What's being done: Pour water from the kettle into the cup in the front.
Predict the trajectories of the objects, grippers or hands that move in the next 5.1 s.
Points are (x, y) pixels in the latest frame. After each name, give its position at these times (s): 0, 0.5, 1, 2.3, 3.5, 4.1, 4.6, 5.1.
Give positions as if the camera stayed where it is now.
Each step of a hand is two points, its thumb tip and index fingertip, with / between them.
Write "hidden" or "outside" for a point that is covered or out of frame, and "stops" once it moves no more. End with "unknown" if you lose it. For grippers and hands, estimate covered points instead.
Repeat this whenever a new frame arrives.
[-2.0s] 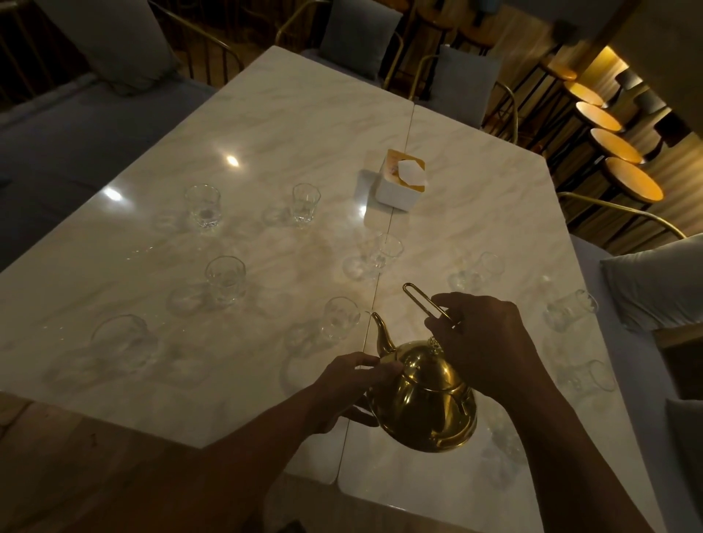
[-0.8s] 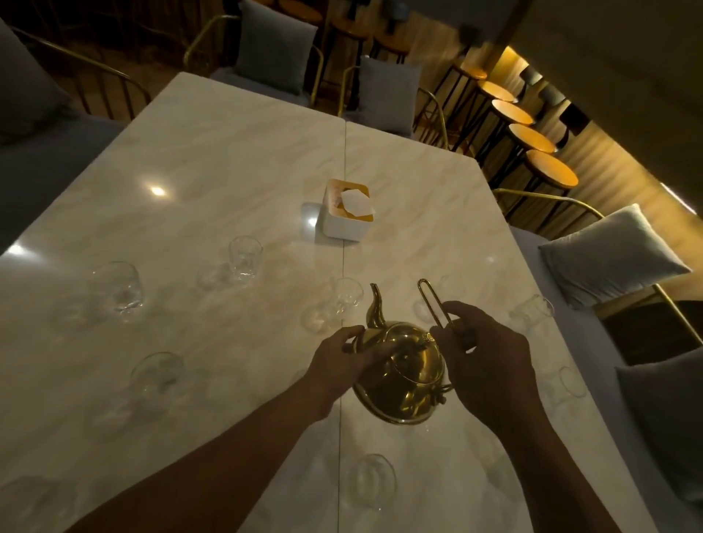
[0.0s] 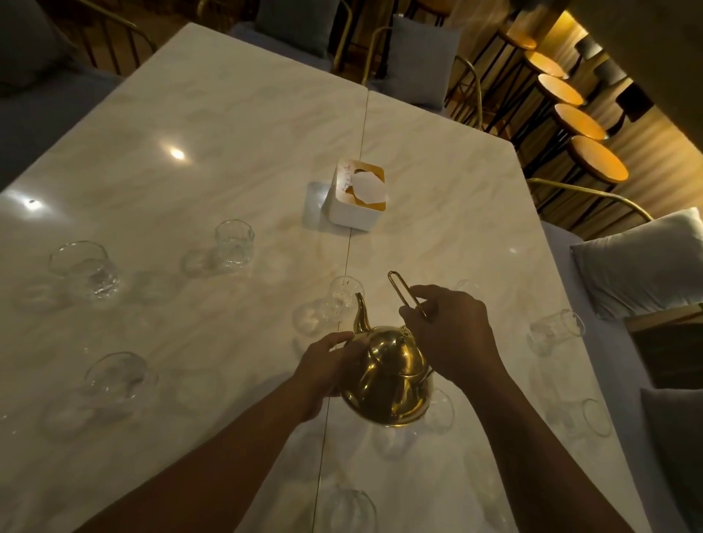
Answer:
gold metal kettle: (388, 376) (386, 371) (383, 369) (386, 372) (448, 399) outside outside outside
left hand: (367, 334)/(358, 334) (365, 333)/(361, 341) (361, 330)/(358, 340) (365, 333)/(361, 346) (441, 373)/(408, 323) (536, 512)/(477, 435) (510, 517)/(476, 463) (482, 498)/(476, 490)
right hand: (403, 302)/(411, 283) (396, 291)/(406, 274) (390, 285)/(401, 269) (393, 287)/(405, 272) (507, 379)/(528, 331) (596, 513)/(602, 463) (562, 508)/(562, 469) (543, 486)/(542, 465)

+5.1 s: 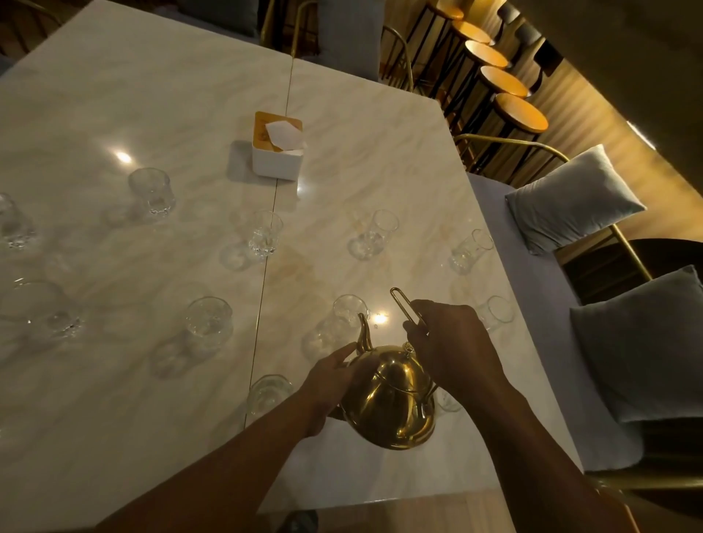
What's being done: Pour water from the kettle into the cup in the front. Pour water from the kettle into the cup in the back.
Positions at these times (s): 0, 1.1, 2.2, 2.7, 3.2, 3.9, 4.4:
gold metal kettle: (389, 397) (387, 394) (388, 396) (383, 396) (390, 385) (469, 415) (576, 495)
left hand: (373, 351)/(371, 350) (372, 349)/(365, 346) (376, 348)/(370, 348) (378, 350)/(367, 340) (384, 354)/(359, 325) (461, 400)/(433, 348) (569, 474)/(499, 411)
right hand: (405, 318)/(409, 308) (400, 307)/(405, 291) (399, 306)/(405, 291) (407, 323)/(413, 312) (416, 357)/(432, 307) (534, 392)/(537, 341) (629, 464)/(622, 418)

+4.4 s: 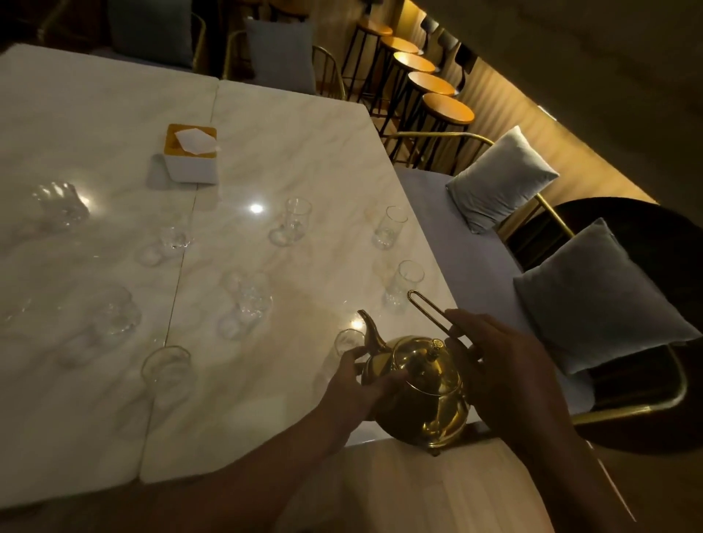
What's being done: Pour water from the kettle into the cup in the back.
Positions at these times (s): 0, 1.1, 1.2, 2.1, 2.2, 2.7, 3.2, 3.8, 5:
gold metal kettle: (418, 391) (412, 426) (412, 426) (402, 429) (402, 428) (403, 428) (401, 427) (400, 430) (378, 346)
left hand: (406, 371)/(377, 344) (410, 390)/(378, 362) (409, 391)/(380, 366) (396, 386)/(383, 374) (393, 386)/(383, 374) (393, 383)/(382, 372) (390, 382)/(380, 370) (387, 384)/(377, 372) (388, 299)/(385, 283)
right hand: (450, 351)/(440, 313) (420, 356)/(421, 332) (418, 354)/(420, 331) (403, 346)/(407, 327) (403, 343)/(407, 326) (400, 340)/(406, 322) (400, 337)/(406, 320) (399, 337)/(405, 324) (412, 286)/(405, 284)

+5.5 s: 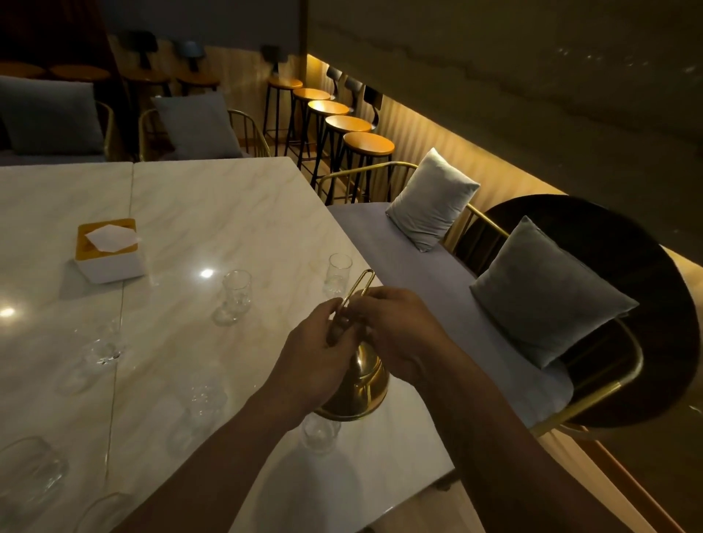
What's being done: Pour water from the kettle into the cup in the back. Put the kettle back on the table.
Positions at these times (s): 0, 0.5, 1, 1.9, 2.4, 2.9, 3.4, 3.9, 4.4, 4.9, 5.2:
gold metal kettle: (356, 380) (372, 336) (370, 341) (359, 346) stops
left hand: (358, 319)/(349, 293) (362, 302)/(357, 288) (367, 300)/(368, 285) (368, 293)/(355, 281) (373, 288)/(360, 277) (377, 287)/(363, 278) (379, 285)/(366, 276) (379, 285)/(366, 276) (380, 284)/(366, 276) (379, 287)/(364, 279) (372, 294)/(361, 287)
right hand: (352, 301)/(345, 303) (385, 333)/(389, 315) (373, 361)/(374, 333) (365, 353)/(367, 334) (367, 353)/(367, 337) (369, 350)/(368, 338) (372, 347)/(367, 338) (369, 347)/(364, 341) (368, 349)/(362, 340) (368, 350)/(361, 342) (365, 356)/(367, 339)

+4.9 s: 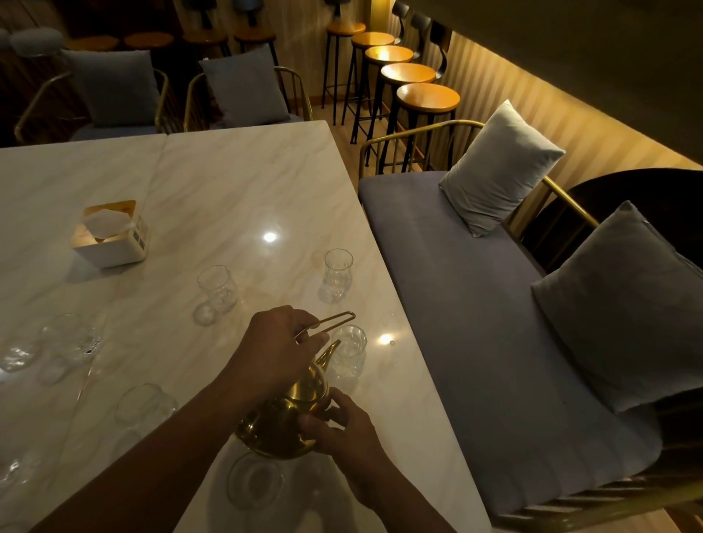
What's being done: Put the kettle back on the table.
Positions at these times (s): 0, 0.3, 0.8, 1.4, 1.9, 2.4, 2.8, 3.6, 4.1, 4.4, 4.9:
gold metal kettle: (286, 410) (288, 410) (290, 388) (275, 300) (284, 282) (286, 281) stops
left hand: (326, 328)/(316, 310) (315, 337)/(308, 323) (283, 343)/(282, 339) (258, 263)/(257, 260) (285, 240)/(283, 230) (306, 224)/(300, 219) (314, 223)/(307, 220) (318, 219)/(308, 218) (321, 219)/(311, 218) (321, 218)/(311, 218) (325, 215)/(316, 212)
right hand: (297, 415)/(317, 385) (298, 420)/(327, 381) (286, 413)/(325, 363) (262, 328)/(301, 285) (273, 303)/(313, 276) (276, 293)/(306, 282) (281, 287)/(310, 282) (285, 286)/(304, 282) stops

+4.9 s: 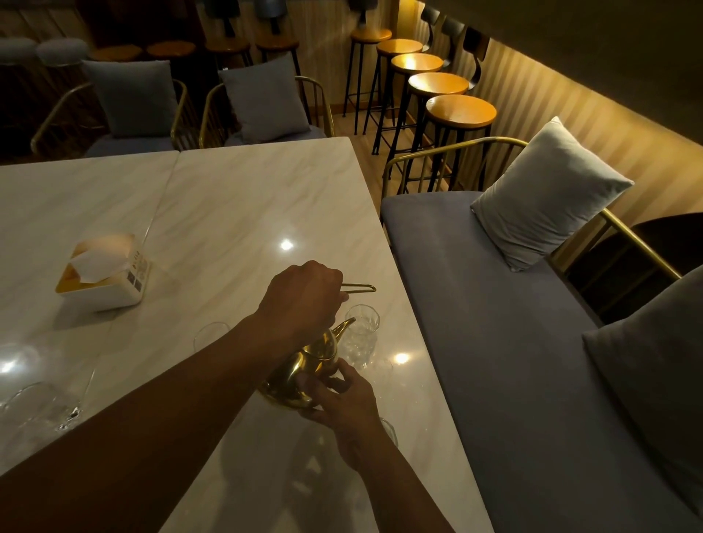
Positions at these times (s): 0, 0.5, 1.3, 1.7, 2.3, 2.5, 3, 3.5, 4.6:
gold metal kettle: (301, 366) (301, 367) (309, 363) (291, 359) (117, 420) (66, 440) (45, 443) (75, 421) (90, 409)
left hand: (350, 286)/(338, 278) (350, 283)/(337, 275) (305, 307)/(300, 292) (271, 308)/(269, 294) (88, 348)/(88, 329) (37, 365)/(37, 348) (61, 352)/(67, 338) (113, 326)/(115, 316) (145, 306)/(141, 300)
right hand: (295, 376)/(318, 357) (297, 377)/(316, 360) (292, 387)/(341, 345) (274, 390)/(327, 337) (104, 459)/(173, 380) (48, 480)/(140, 390) (31, 474)/(98, 414) (61, 443)/(129, 398) (80, 426)/(122, 401)

